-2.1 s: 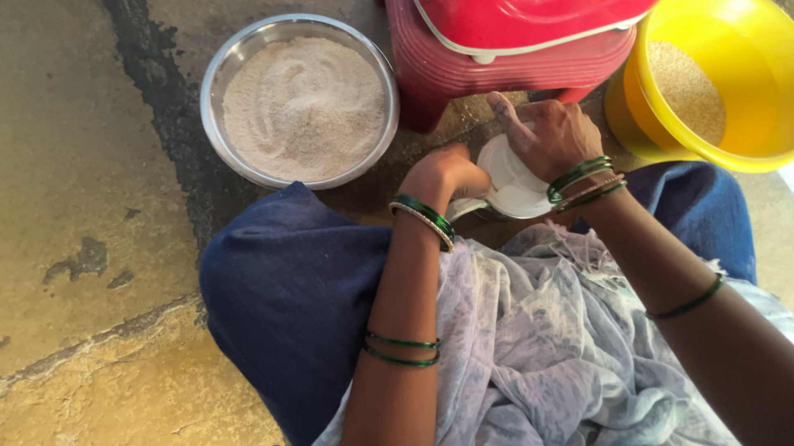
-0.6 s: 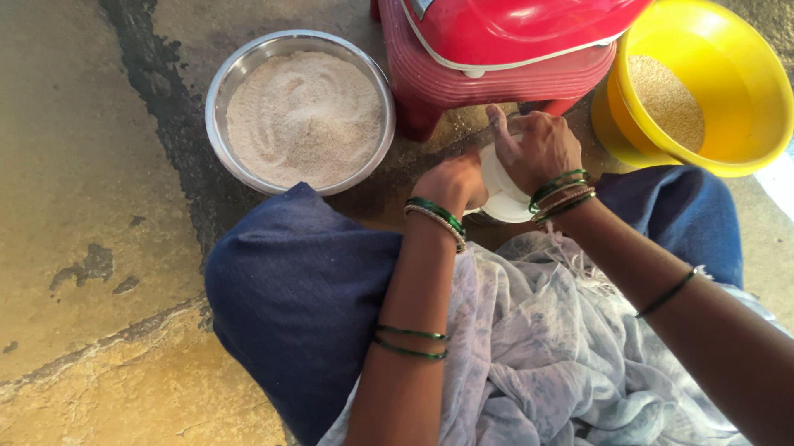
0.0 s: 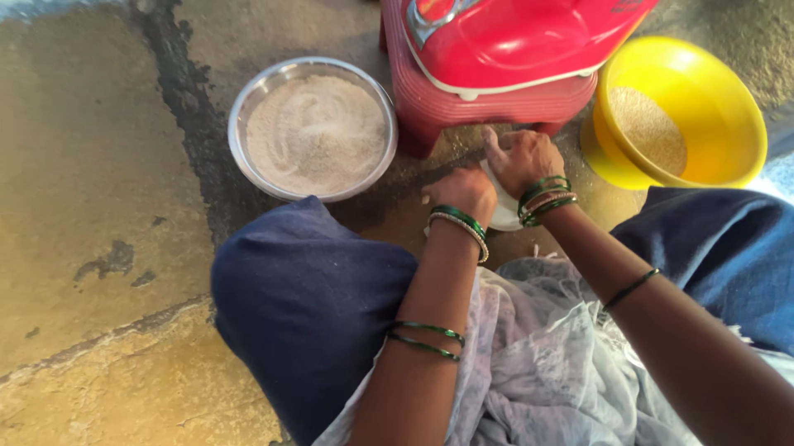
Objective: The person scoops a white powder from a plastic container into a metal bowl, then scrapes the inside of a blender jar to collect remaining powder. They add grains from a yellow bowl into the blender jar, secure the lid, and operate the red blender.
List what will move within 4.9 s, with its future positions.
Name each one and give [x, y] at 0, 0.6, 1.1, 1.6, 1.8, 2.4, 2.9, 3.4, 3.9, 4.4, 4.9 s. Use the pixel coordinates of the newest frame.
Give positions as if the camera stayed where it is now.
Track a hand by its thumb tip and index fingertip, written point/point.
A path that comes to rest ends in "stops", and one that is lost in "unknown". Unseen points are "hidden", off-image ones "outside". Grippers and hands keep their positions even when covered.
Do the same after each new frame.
steel blender jar with white handle: [502, 206] [508, 203] [493, 205] [490, 201] [488, 197] [488, 199] [489, 197] [491, 205] [515, 152] outside outside
translucent white jar lid: [510, 195] [514, 193] [507, 191] [496, 189] [496, 185] [494, 190] [496, 186] [503, 191] [542, 95] outside outside
left hand: [480, 186]/[471, 177] [477, 215]/[472, 188] [473, 215]/[470, 175] [459, 212]/[455, 202] [460, 209]/[452, 204] [455, 212]/[452, 205] [456, 221]/[456, 213] [467, 229]/[460, 203] [464, 175]/[480, 109] outside outside
right hand: [486, 131]/[504, 156] [489, 145]/[495, 147] [487, 209]/[491, 157] [482, 199]/[481, 153] [478, 195]/[480, 152] [478, 198]/[476, 157] [480, 162]/[515, 120] [479, 173]/[503, 153] [518, 133]/[546, 33] outside outside

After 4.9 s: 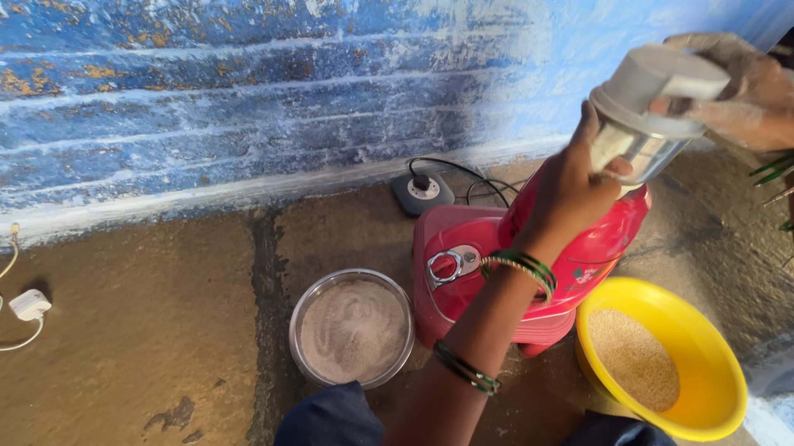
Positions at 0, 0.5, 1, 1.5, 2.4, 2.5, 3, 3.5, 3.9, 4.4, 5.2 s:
steel blender jar with white handle: [635, 142] [619, 151] [605, 151] [615, 159] [604, 168] [603, 167] [604, 165] [602, 171] [597, 175] [598, 173] [594, 168]
translucent white jar lid: [661, 92] [665, 100] [652, 115] [651, 115] [632, 123] [632, 122] [629, 119] [624, 129] [617, 133] [618, 131] [616, 126]
left hand: [610, 172]/[585, 96] [720, 210]/[624, 135] [685, 217]/[609, 140] [429, 264]/[425, 244] [442, 266]/[427, 265] [438, 263]/[421, 276] [441, 263]/[432, 289] [435, 269]/[420, 288] [433, 272]/[415, 282] [429, 269]/[417, 281] [436, 266]/[422, 270]
right hand: [611, 121]/[634, 56] [638, 86]/[637, 54] [637, 97]/[623, 70] [640, 105]/[623, 83] [627, 93]/[627, 83] [624, 97]/[623, 82] [616, 99]/[605, 83] [611, 111]/[590, 95] [606, 101]/[587, 94] stops

